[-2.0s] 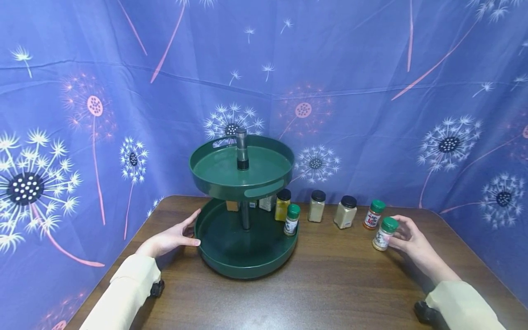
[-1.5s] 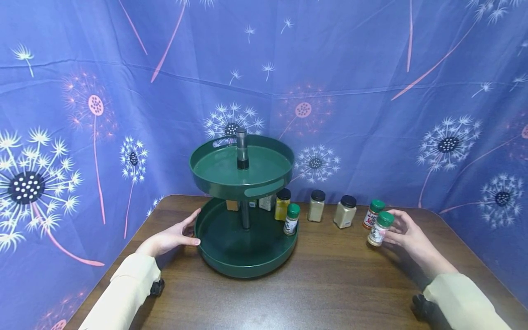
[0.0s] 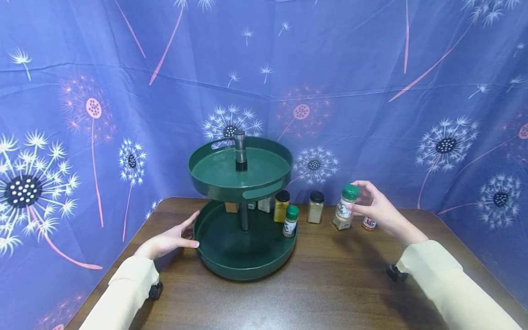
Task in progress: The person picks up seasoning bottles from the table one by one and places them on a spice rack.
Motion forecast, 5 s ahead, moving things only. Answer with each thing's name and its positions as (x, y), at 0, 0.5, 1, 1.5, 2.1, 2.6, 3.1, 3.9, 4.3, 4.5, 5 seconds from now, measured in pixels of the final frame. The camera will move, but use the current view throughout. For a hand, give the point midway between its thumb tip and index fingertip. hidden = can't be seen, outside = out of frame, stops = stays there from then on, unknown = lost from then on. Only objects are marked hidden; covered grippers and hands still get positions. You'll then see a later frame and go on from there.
green-capped bottle of pale seasoning: (346, 203) (333, 199) (319, 199) (309, 205) (297, 215) (291, 223) (286, 229) (285, 235) stops
right hand: (355, 197) (341, 193) (327, 193) (316, 199) (304, 209) (297, 217) (292, 225) (292, 232) (292, 233) (293, 233) (296, 230)

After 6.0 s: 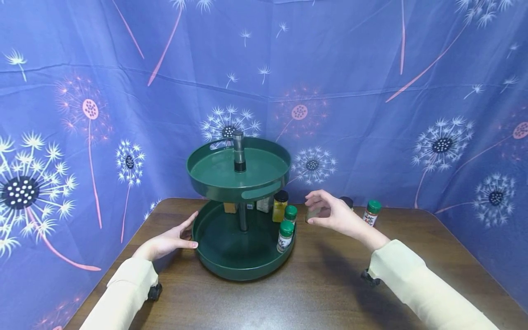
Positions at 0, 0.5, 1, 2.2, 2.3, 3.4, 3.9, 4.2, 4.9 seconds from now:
right hand: (313, 210) (329, 196) (349, 189) (374, 191) (374, 192) (380, 201) (377, 205) stops

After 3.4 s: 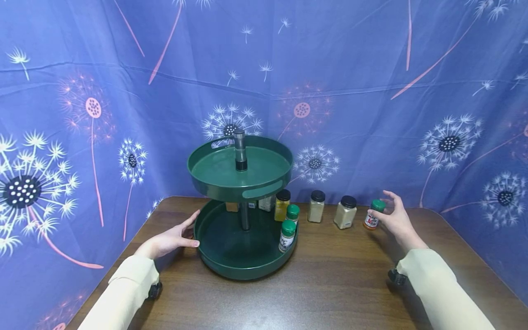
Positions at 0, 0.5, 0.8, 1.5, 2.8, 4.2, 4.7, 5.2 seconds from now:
green-capped bottle of red seasoning: (374, 214) (373, 213) (374, 213) (371, 213) (375, 210) (358, 196) (341, 194) (322, 194)
right hand: (384, 201) (381, 205) (381, 206) (383, 206) (387, 201) (375, 183) (363, 179) (344, 178)

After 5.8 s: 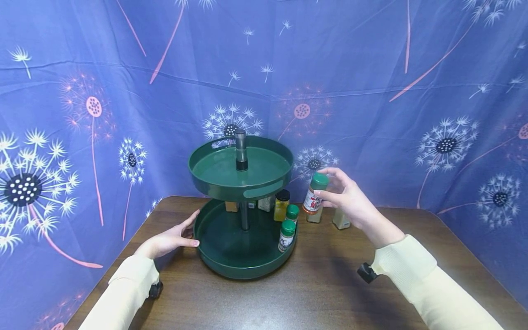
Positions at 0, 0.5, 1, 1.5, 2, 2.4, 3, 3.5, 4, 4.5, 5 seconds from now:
green-capped bottle of red seasoning: (315, 193) (296, 208) (283, 220) (273, 229) (268, 237) (268, 243) (269, 247) stops
right hand: (322, 183) (303, 196) (289, 208) (277, 218) (272, 229) (271, 237) (272, 243) (273, 247) (275, 246) (291, 231) (308, 226)

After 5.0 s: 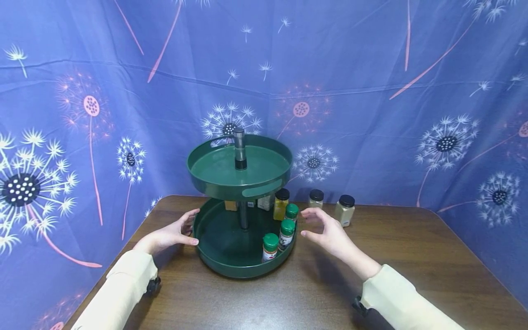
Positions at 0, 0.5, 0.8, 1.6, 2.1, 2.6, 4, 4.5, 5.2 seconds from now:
right hand: (307, 225) (307, 226) (303, 234) (293, 243) (294, 241) (296, 238) (300, 227) (300, 237) unknown

